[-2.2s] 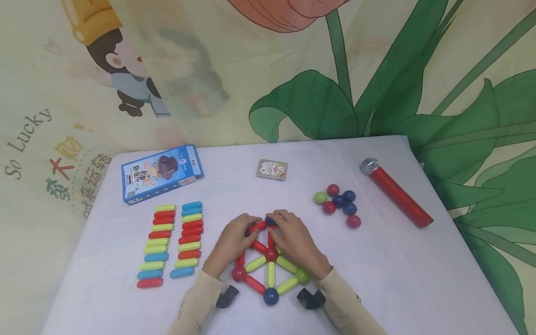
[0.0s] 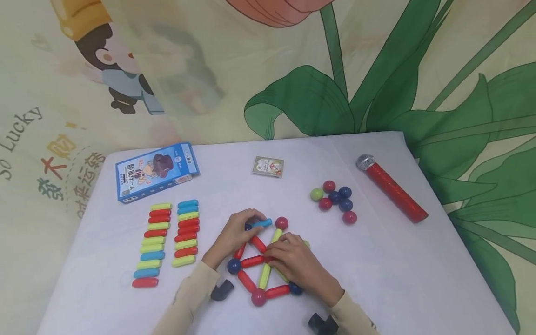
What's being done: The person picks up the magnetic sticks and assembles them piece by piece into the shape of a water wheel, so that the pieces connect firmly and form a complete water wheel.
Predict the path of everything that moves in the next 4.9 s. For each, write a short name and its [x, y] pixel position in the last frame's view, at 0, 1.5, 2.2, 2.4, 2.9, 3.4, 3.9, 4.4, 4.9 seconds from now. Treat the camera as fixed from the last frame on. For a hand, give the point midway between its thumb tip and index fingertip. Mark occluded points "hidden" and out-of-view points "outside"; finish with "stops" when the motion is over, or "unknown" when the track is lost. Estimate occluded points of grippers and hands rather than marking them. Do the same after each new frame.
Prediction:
magnetic water wheel assembly: [268, 258] [265, 259] [263, 249] [263, 247] [269, 257] [269, 258] [269, 258] [269, 256] [269, 248]
red magnetic stick: [240, 250] [239, 250] [235, 257] [237, 262] [246, 278] [246, 277] [246, 278] [247, 278] [252, 276]
blue magnetic stick: [261, 224] [259, 227] [244, 227] [239, 231] [241, 251] stops
lime magnetic stick: [183, 261] [184, 260] [195, 257] [207, 239] [261, 218] [265, 221] [266, 222] [265, 223] [255, 219]
left hand: [263, 226] [187, 258] [198, 254] [211, 239] [265, 219] [268, 220] [269, 223] [264, 225] [250, 224]
right hand: [264, 261] [262, 265] [262, 255] [262, 254] [270, 263] [270, 263] [269, 263] [268, 261] [266, 249]

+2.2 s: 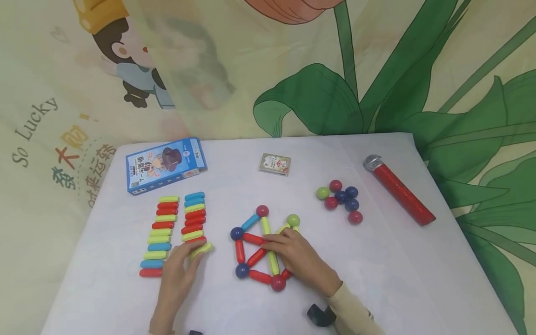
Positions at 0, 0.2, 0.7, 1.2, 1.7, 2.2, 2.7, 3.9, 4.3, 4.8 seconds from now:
red magnetic stick: [240, 252] [242, 257] [250, 273] [251, 272] [250, 273] [251, 272] [256, 271] [262, 267] stops
blue magnetic stick: [250, 222] [245, 226] [246, 246] [246, 246] [246, 247] [246, 248] [244, 245] stops
lime magnetic stick: [201, 249] [214, 232] [267, 214] [270, 217] [271, 219] [271, 220] [261, 215] [250, 216] stops
red magnetic stick: [197, 241] [197, 241] [197, 241] [197, 241] [197, 241] [197, 241] [197, 241] [196, 246] [239, 225] [273, 230]
left hand: [203, 247] [217, 233] [270, 215] [274, 217] [274, 220] [269, 222] [255, 220] [199, 245] [241, 226] [274, 229]
right hand: [267, 252] [267, 250] [274, 259] [274, 260] [274, 259] [273, 257] [271, 245] [273, 238] [297, 227] [355, 212]

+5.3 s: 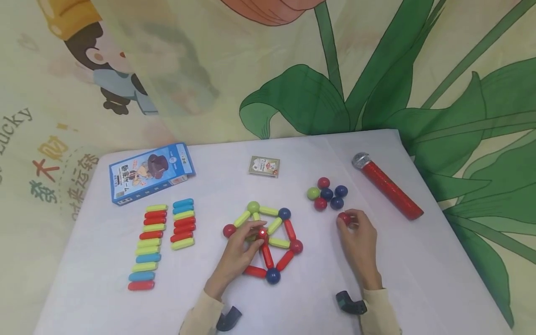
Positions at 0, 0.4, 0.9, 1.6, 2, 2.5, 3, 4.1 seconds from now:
red magnetic ball: [346, 219] [276, 224] [261, 231] stops
lime magnetic stick: [183, 244] [183, 244] [185, 242] [181, 245] [219, 227] [289, 226] [281, 230] hidden
red magnetic stick: [182, 236] [182, 236] [182, 236] [182, 236] [182, 236] [182, 236] [182, 235] [284, 224]
left hand: [265, 235] [250, 232] [192, 235] [180, 244] [218, 230] [244, 224] [183, 236] [275, 229]
right hand: [340, 216] [276, 228] [259, 234] [292, 228] [287, 226] [289, 227] [286, 232] [286, 224]

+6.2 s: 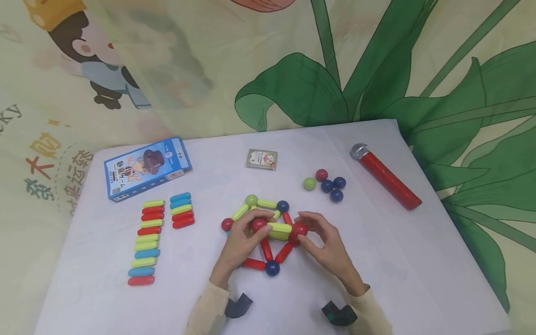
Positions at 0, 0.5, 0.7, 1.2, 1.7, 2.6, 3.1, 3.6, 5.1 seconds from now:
magnetic water wheel assembly: [261, 235] [261, 234] [259, 229] [257, 219] stops
red magnetic stick: [254, 264] [254, 264] [259, 259] [278, 238] stops
blue magnetic stick: hidden [231, 243] [233, 244] [249, 248] stops
lime magnetic stick: [240, 212] [239, 212] [233, 213] [228, 227] stops
red magnetic ball: [259, 225] [258, 225] [257, 219] [256, 208] stops
lime magnetic stick: [280, 227] [279, 227] [277, 216] [268, 193] stops
red magnetic stick: [295, 238] [287, 216] [285, 208] [279, 191] stops
red magnetic ball: [299, 229] [298, 229] [295, 215] [278, 180] stops
red magnetic stick: [183, 222] [183, 222] [183, 222] [183, 223] [190, 222] [279, 210] stops
red magnetic stick: [183, 216] [183, 216] [183, 216] [183, 216] [183, 216] [183, 216] [184, 216] [205, 210] [292, 220]
left hand: [271, 223] [230, 216] [229, 223] [183, 221] [188, 222] [203, 206] [181, 215] [201, 212] [233, 207]
right hand: [297, 227] [295, 233] [293, 221] [285, 190] [297, 188] [283, 211] [288, 210] [306, 211] [334, 196]

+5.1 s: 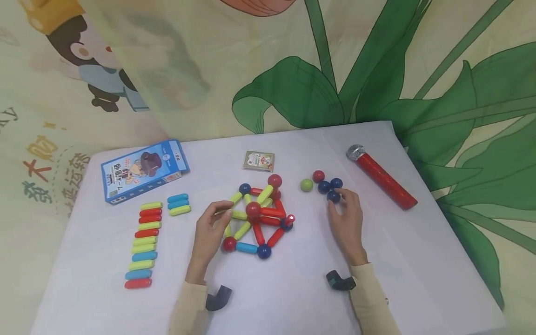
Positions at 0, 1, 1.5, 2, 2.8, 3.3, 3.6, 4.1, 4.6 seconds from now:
red magnetic stick: [276, 237] [276, 237] [275, 237] [283, 217] stops
blue magnetic stick: [246, 248] [246, 248] [246, 247] [270, 243] stops
lime magnetic stick: [227, 229] [226, 227] [225, 227] [238, 245] stops
lime magnetic stick: [265, 195] [265, 195] [265, 194] [254, 190] stops
red magnetic ball: [275, 181] [275, 181] [275, 181] [252, 174] stops
red magnetic stick: [273, 213] [272, 212] [272, 212] [271, 197] stops
dark blue magnetic ball: [333, 196] [291, 215] [291, 215] [286, 188] stops
lime magnetic stick: [180, 210] [180, 210] [180, 210] [180, 210] [222, 205] [238, 202] stops
left hand: [231, 208] [257, 210] [223, 207] [186, 210] [218, 205] [235, 198] [236, 196] [237, 192] [181, 199]
right hand: [330, 197] [292, 213] [289, 220] [284, 202] stops

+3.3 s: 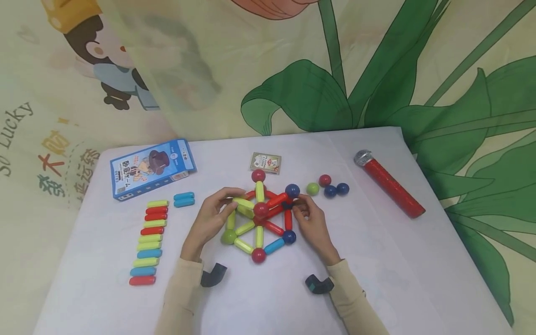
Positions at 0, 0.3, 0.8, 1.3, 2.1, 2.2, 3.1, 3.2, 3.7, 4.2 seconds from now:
red magnetic stick: [288, 221] [288, 221] [288, 221] [288, 221] [288, 221] [288, 221] [280, 206] stops
blue magnetic stick: [275, 246] [275, 246] [275, 246] [275, 246] [275, 246] [275, 246] [291, 231] stops
lime magnetic stick: [243, 246] [243, 246] [243, 246] [243, 246] [243, 246] [243, 246] [273, 256] [273, 256] [273, 256] hidden
lime magnetic stick: [260, 192] [260, 192] [260, 192] [260, 192] [260, 192] [260, 192] [247, 204] stops
red magnetic ball: [258, 176] [258, 176] [258, 176] [258, 176] [258, 176] [258, 176] [233, 195] stops
red magnetic stick: [277, 200] [277, 200] [277, 200] [277, 200] [277, 200] [277, 200] [265, 197] stops
dark blue magnetic ball: [292, 191] [292, 191] [292, 191] [292, 191] [292, 191] [292, 191] [267, 180] stops
lime magnetic stick: [244, 203] [244, 202] [247, 200] [245, 200] [245, 200] [245, 200] [244, 221] stops
blue magnetic stick: [184, 202] [184, 202] [184, 202] [185, 201] [231, 195] [230, 196] [227, 235] [227, 235] [227, 236] hidden
green magnetic ball: [312, 189] [312, 189] [312, 189] [312, 189] [312, 189] [312, 189] [303, 191] [302, 191] [295, 192] [236, 217]
left hand: [240, 199] [242, 198] [243, 193] [187, 198] [229, 193] [231, 194] [223, 230] [222, 230] [214, 208] [228, 216]
right hand: [293, 203] [293, 203] [293, 203] [293, 203] [293, 203] [293, 203] [287, 185] [294, 184] [288, 194] [243, 218]

